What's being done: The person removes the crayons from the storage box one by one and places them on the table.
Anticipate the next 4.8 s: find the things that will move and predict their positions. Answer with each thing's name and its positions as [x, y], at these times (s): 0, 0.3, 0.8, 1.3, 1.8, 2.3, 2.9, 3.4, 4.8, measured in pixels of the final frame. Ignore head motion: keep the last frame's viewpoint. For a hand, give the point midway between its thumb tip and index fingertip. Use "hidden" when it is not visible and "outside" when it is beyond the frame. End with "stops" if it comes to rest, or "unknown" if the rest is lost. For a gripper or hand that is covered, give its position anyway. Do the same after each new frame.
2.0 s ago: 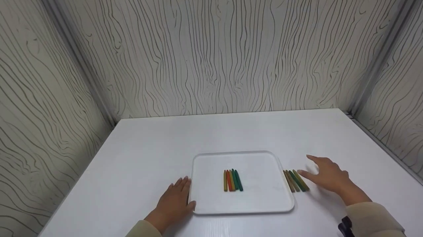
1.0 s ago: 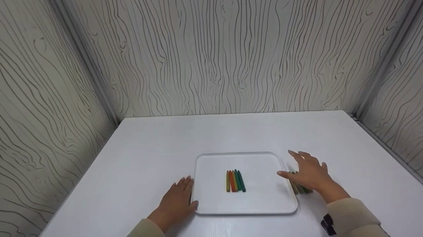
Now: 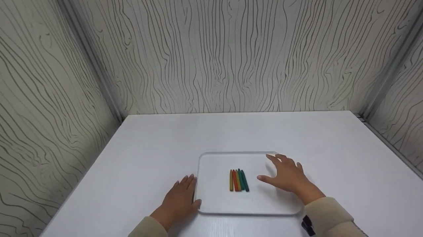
dark green crayon: [245, 180] [245, 180] [245, 180] [245, 180] [246, 180] [247, 176] [249, 173] [258, 167] [294, 168]
right hand: [267, 171] [262, 174] [255, 178] [250, 184] [249, 187] [254, 185] [257, 181] [265, 175] [302, 177]

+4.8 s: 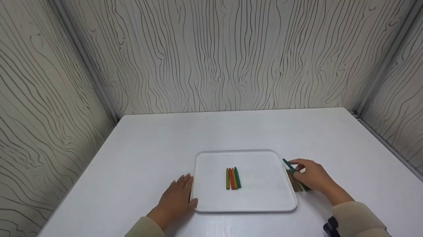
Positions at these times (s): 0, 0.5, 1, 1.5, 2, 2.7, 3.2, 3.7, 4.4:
dark green crayon: [290, 165] [300, 169] [305, 175] [307, 177] stops
right hand: [297, 174] [308, 177] [313, 182] [314, 183] [316, 175] [312, 167] [298, 164] [280, 164] [261, 169]

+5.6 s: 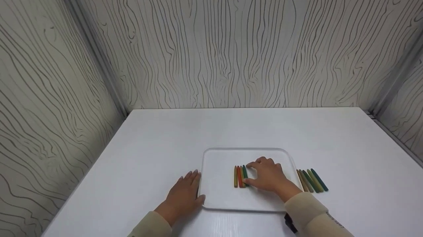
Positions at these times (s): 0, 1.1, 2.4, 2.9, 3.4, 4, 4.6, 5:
green crayon: [245, 174] [247, 172] [281, 164] [299, 165] [314, 168] [322, 176] [325, 180] [324, 180]
right hand: [250, 179] [253, 181] [287, 171] [305, 172] [320, 176] [329, 182] [330, 181] [332, 176]

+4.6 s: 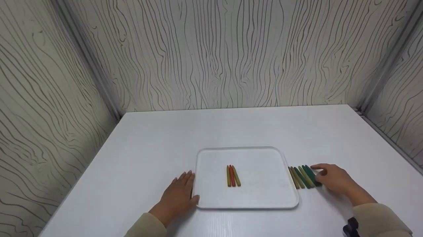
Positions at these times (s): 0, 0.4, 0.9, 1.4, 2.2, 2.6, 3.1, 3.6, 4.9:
right hand: [320, 177] [322, 172] [314, 168] [300, 164] [269, 167] [258, 170] [247, 173] [242, 179] [244, 180]

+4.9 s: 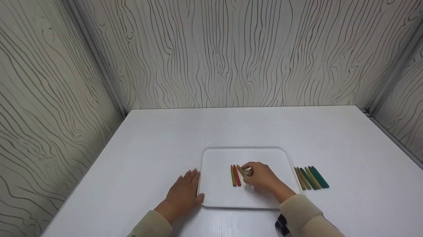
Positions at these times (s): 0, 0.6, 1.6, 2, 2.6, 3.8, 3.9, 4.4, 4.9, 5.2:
yellow crayon: [242, 171] [256, 165] [295, 161] [313, 162] [324, 174] stops
right hand: [249, 180] [263, 173] [302, 170] [320, 171] [330, 179] [336, 176] [336, 174] [325, 168] [309, 164] [296, 163]

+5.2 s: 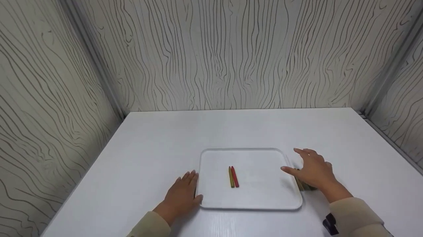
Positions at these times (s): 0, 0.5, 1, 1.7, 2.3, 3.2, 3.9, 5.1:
red crayon: [235, 176] [235, 176] [235, 176] [235, 176] [235, 176] [237, 175] [242, 166] [290, 163]
right hand: [293, 164] [275, 164] [260, 167] [244, 175] [240, 180] [244, 184] [249, 174] [296, 171]

